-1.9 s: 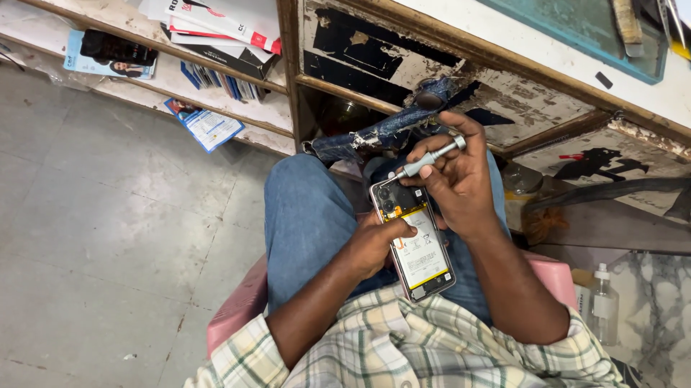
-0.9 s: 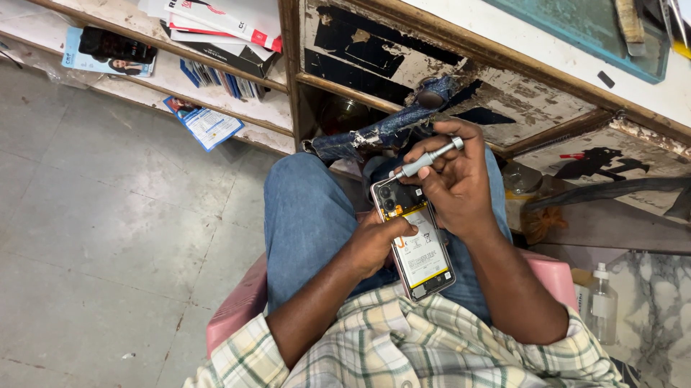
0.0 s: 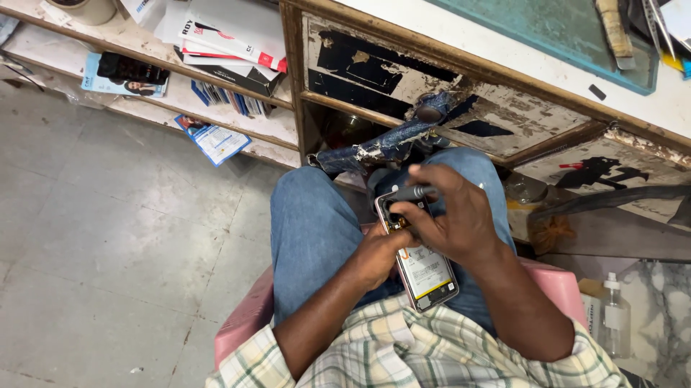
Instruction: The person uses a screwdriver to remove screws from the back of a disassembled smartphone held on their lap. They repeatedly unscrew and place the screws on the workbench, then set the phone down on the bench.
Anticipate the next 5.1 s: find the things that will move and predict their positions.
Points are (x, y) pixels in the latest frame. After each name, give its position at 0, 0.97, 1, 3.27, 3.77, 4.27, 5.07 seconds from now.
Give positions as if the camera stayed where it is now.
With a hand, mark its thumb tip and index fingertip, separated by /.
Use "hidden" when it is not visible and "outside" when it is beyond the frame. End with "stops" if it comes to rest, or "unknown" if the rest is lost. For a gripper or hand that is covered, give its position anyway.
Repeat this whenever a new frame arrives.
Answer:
grey precision screwdriver: (410, 194) (419, 188) (418, 188) hidden hidden hidden (475, 169)
left hand: (411, 236)/(424, 217) (415, 239)/(426, 229) (415, 240)/(426, 229) (421, 236)/(438, 193) (421, 237)/(438, 196) (419, 236)/(437, 192) (414, 246)/(437, 210)
right hand: (397, 206)/(418, 165) (401, 202)/(418, 159) (403, 203)/(418, 157) outside unknown

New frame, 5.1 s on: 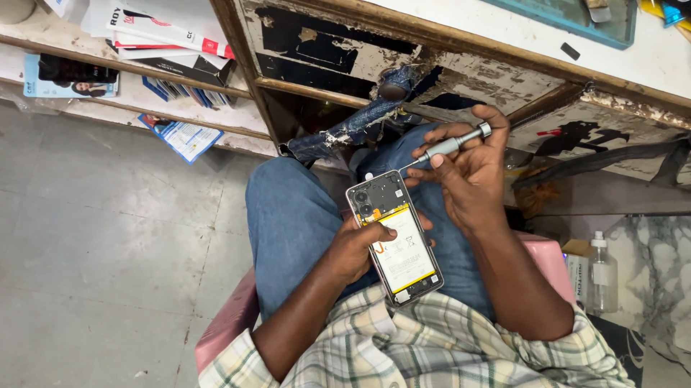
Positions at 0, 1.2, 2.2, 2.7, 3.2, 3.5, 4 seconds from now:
grey precision screwdriver: (446, 148) (438, 163) (423, 166) (420, 166) (421, 165) (420, 165) (424, 154)
left hand: (390, 235)/(412, 194) (393, 231)/(407, 221) (393, 232)/(410, 186) (395, 234)/(414, 200) (393, 232)/(411, 192) (395, 231)/(416, 209) (392, 231)/(410, 198)
right hand: (433, 155)/(473, 107) (420, 172)/(457, 137) (419, 170)/(431, 129) (414, 174)/(425, 128) (415, 174)/(427, 129) (410, 171)/(425, 126) (413, 168)/(434, 117)

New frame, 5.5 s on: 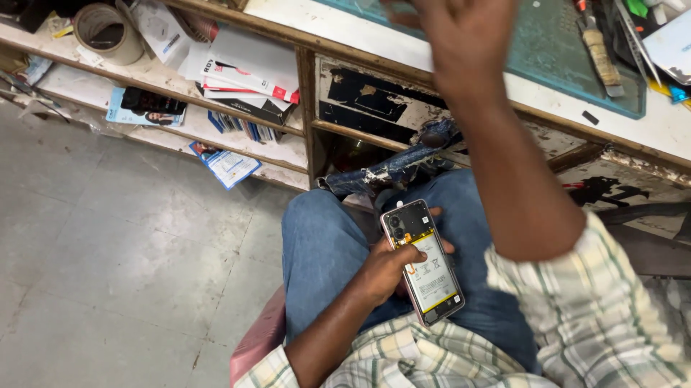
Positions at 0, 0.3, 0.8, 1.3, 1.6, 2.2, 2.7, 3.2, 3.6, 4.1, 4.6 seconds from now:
grey precision screwdriver: hidden (474, 147) (465, 181) (450, 190) (446, 192) stops
left hand: (420, 255)/(437, 211) (415, 255)/(432, 210) (416, 258)/(438, 237) (415, 256)/(433, 236) (413, 254)/(428, 239) (413, 256)/(428, 239) (414, 256)/(431, 238) (414, 256)/(430, 242) (416, 257)/(432, 245) stops

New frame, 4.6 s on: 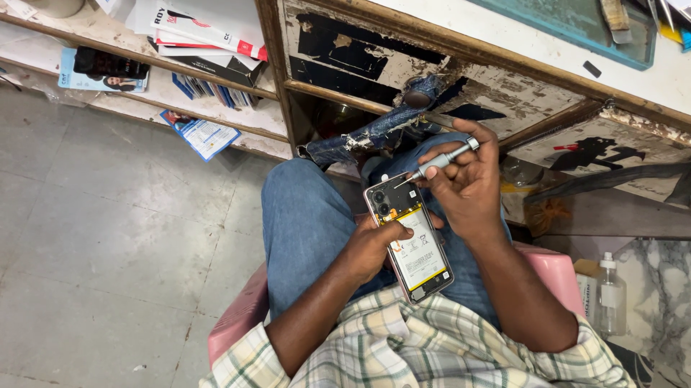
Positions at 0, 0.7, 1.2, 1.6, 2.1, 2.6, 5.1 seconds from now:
grey precision screwdriver: (437, 163) (424, 178) (427, 177) (430, 179) (429, 176) (425, 175) hidden
left hand: (408, 232)/(426, 222) (407, 230)/(417, 225) (407, 231)/(423, 212) (413, 232)/(426, 223) (410, 235)/(424, 221) (408, 231)/(417, 219) (415, 231)/(434, 184)
right hand: (430, 167)/(458, 123) (414, 192)/(437, 144) (420, 185)/(435, 143) (421, 191)/(430, 148) (415, 190)/(430, 139) (415, 188)/(425, 138) unknown

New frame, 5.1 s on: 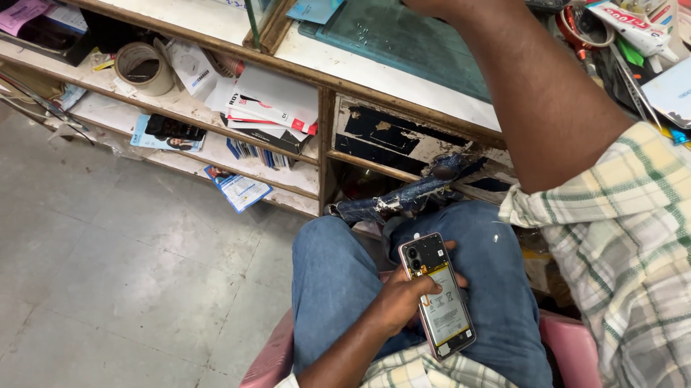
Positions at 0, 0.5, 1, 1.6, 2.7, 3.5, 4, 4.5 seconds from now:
smartphone with back cover removed: (437, 295) (437, 294) (433, 293) (423, 291) (426, 305) stops
grey precision screwdriver: hidden hidden (443, 23) (471, 226) (453, 234) (453, 236) (442, 247) (437, 246)
left hand: (436, 288)/(452, 245) (436, 286)/(452, 244) (432, 286)/(448, 242) (419, 286)/(439, 261) (423, 297)/(433, 288) stops

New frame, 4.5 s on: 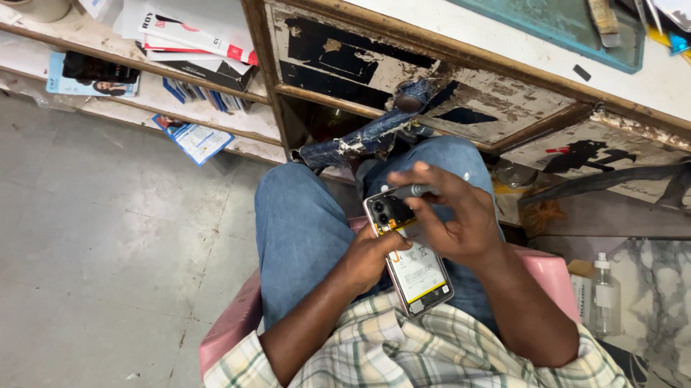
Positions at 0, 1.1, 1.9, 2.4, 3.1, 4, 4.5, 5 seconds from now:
grey precision screwdriver: (408, 191) (415, 191) (412, 189) (523, 38) hidden outside (421, 163) (406, 181)
left hand: (404, 242)/(416, 230) (408, 245)/(420, 232) (408, 243)/(417, 229) (411, 242)/(434, 195) (416, 241)/(437, 192) (412, 240)/(433, 192) (402, 242)/(422, 223) (404, 239)/(412, 228)
right hand: (408, 203)/(422, 161) (412, 200)/(426, 154) (405, 199)/(420, 155) (493, 44)/outside outside outside (413, 166)/(433, 120) (394, 191)/(418, 134)

